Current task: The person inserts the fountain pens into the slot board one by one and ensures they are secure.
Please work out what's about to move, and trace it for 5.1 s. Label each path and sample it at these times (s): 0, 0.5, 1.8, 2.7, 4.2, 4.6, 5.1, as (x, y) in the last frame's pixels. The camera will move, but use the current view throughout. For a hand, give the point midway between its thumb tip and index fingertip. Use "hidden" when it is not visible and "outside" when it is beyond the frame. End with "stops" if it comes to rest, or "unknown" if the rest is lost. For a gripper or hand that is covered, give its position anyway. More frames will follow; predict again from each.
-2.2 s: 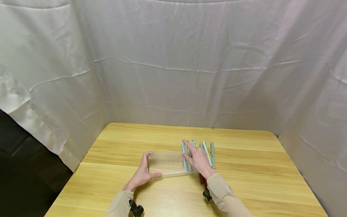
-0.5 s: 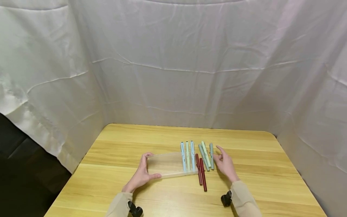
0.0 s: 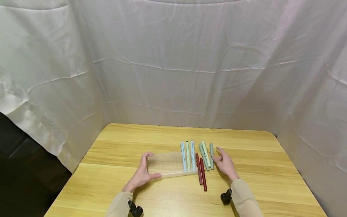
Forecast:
gray-green fountain pen: (212, 156) (212, 160) (215, 167) (216, 167) (215, 163) (213, 160) (207, 156)
right hand: (216, 152) (216, 157) (214, 155) (215, 156) (216, 151) (214, 148) (208, 146)

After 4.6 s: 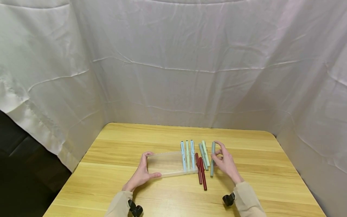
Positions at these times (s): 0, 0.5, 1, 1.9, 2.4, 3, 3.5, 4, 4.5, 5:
gray-green fountain pen: (213, 159) (207, 155) (199, 153) (189, 154) (184, 155) (182, 157) (180, 158) stops
right hand: (214, 148) (208, 146) (202, 145) (192, 146) (187, 147) (185, 150) (181, 151) (180, 152) (179, 149) (179, 149)

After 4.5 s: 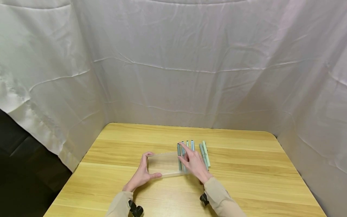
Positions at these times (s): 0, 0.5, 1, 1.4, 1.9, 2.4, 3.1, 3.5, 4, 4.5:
pale green fountain pen: (207, 154) (207, 154) (207, 154) (207, 154) (207, 154) (207, 154) (207, 154) (207, 154) (207, 155) (209, 162)
right hand: (179, 150) (179, 149) (179, 148) (179, 148) (179, 148) (197, 149) (213, 152) (212, 153) (212, 154) (213, 160)

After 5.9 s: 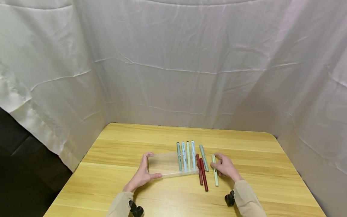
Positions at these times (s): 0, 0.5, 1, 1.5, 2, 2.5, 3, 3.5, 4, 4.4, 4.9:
pale green fountain pen: (215, 170) (215, 172) (216, 172) (216, 173) (216, 172) (215, 169) (213, 163) (206, 159) (195, 157) (190, 157) (184, 157)
right hand: (213, 159) (214, 161) (214, 162) (214, 162) (214, 160) (213, 155) (211, 150) (205, 147) (196, 145) (190, 146) (184, 146)

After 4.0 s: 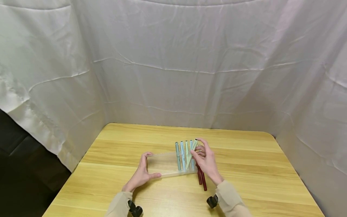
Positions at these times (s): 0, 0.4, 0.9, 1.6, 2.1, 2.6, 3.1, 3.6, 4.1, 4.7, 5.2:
pale green fountain pen: (191, 155) (185, 154) (180, 155) (176, 157) (175, 159) (174, 160) (173, 158) stops
right hand: (194, 145) (188, 145) (182, 146) (176, 150) (175, 152) (173, 153) (173, 150) (172, 149) (172, 149) (172, 148) (176, 149)

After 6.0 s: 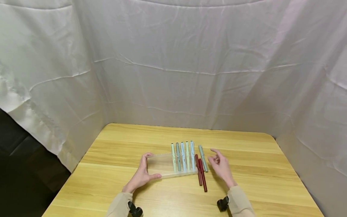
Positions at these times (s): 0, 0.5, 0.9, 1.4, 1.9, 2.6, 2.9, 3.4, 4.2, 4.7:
gray-green fountain pen: (203, 159) (203, 159) (203, 159) (203, 159) (210, 167) (213, 169) (212, 172) stops
right hand: (211, 153) (212, 156) (211, 156) (209, 156) (211, 162) (209, 156) (210, 159) stops

